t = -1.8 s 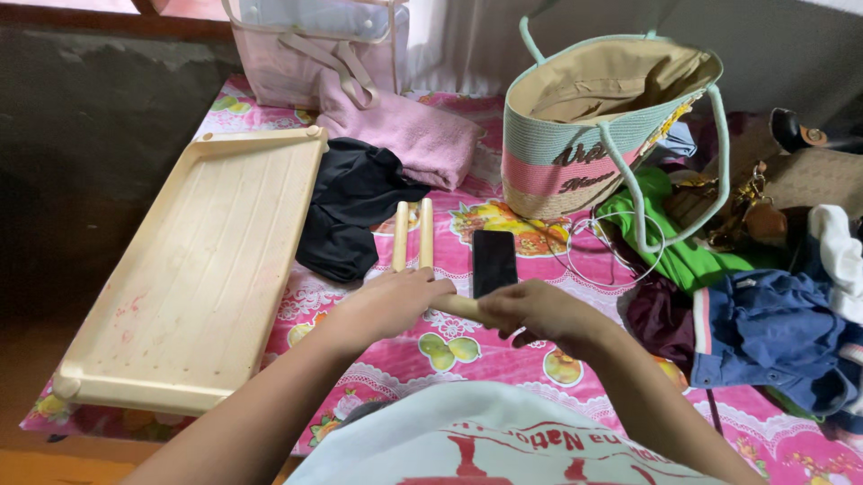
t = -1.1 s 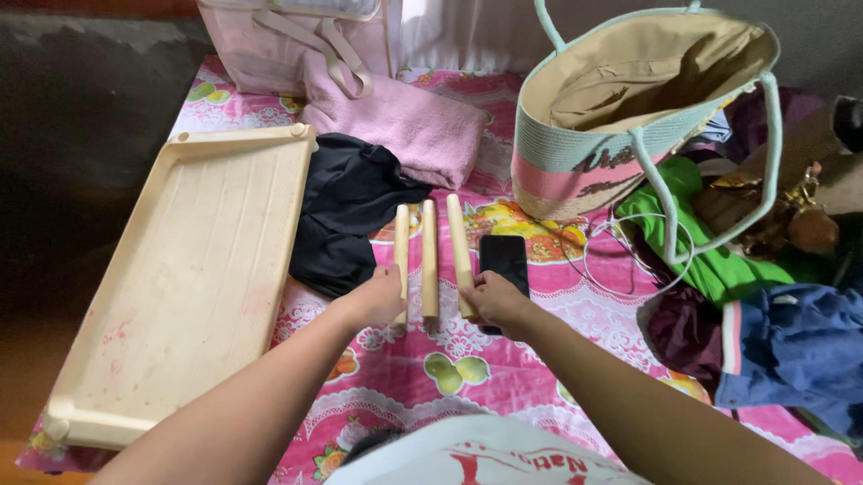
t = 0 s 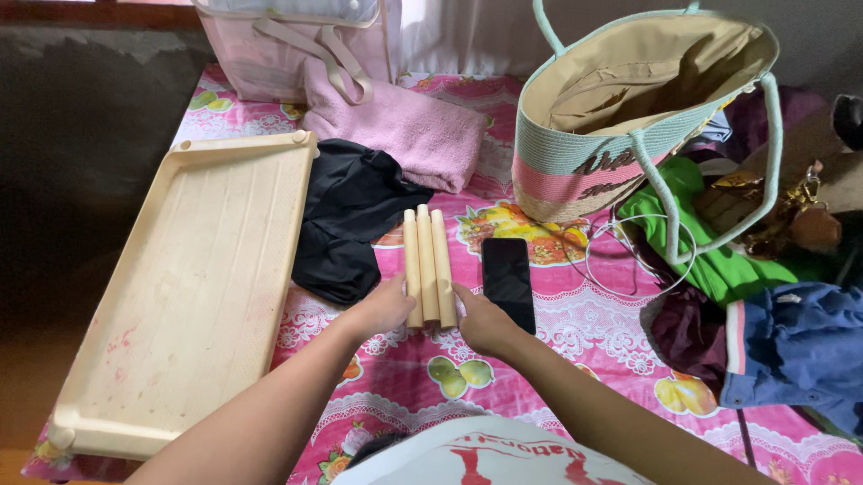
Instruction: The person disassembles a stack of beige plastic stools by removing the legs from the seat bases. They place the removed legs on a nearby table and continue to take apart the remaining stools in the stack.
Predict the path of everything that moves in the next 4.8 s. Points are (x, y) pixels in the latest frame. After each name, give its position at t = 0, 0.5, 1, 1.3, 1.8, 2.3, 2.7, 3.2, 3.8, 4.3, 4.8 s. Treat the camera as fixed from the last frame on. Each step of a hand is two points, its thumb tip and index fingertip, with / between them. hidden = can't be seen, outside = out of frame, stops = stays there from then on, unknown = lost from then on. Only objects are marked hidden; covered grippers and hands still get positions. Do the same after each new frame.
beige plastic tube leg: (442, 268) (421, 292) (421, 292) (421, 292) (421, 292) (421, 292) (421, 292) hidden hidden hidden hidden
beige plastic tube leg: (413, 268) (389, 293) (389, 293) (389, 293) (389, 293) (389, 293) (389, 293) hidden hidden hidden hidden
left hand: (407, 299)/(409, 281) (397, 303)/(419, 292) (211, 446)/(268, 414) outside/(175, 461) outside outside unknown
right hand: (468, 317)/(457, 283) (473, 326)/(467, 287) (395, 473)/(383, 397) outside/(319, 445) outside outside unknown

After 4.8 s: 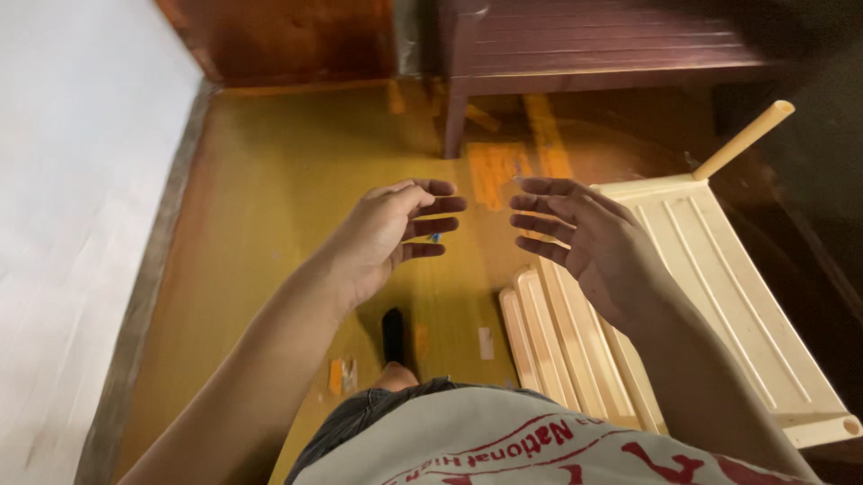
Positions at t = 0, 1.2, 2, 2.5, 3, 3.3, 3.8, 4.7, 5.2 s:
beige plastic tube leg: (743, 140) (743, 140) (743, 140) (674, 136) (670, 150) stops
left hand: (426, 197)/(451, 194) outside/(621, 10) (718, 27)/(723, 42) (722, 102)/(717, 127) (702, 131)/(693, 151) (701, 127)/(686, 144) (702, 118)/(682, 138) (703, 112)/(696, 137) (697, 118)/(704, 139)
right hand: (561, 197)/(532, 187) (661, 18)/(649, 23) (720, 82)/(710, 86) (708, 118)/(691, 146) (702, 112)/(680, 145) (698, 122)/(679, 151) (695, 126)/(683, 160) (699, 123)/(690, 146) (691, 112)/(691, 139)

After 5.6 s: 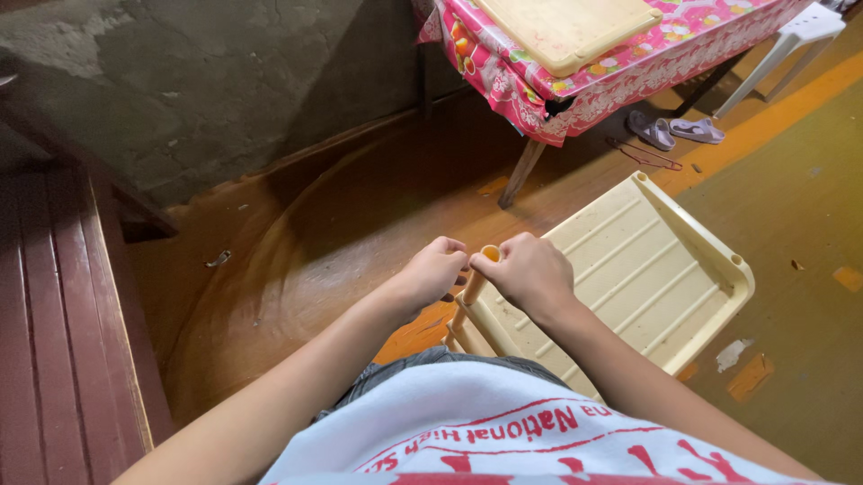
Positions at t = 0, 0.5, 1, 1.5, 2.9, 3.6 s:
beige plastic tube leg: (477, 278) (507, 239) (514, 251) (495, 285) outside outside
left hand: (462, 258)/(466, 253) (457, 266)/(456, 246) (440, 276)/(435, 271) (403, 303)/(396, 276) (616, 455)/(619, 447) (847, 302)/(841, 310)
right hand: (474, 258)/(500, 276) (551, 212)/(573, 242) (588, 219)/(600, 256) (596, 253)/(597, 300) outside outside

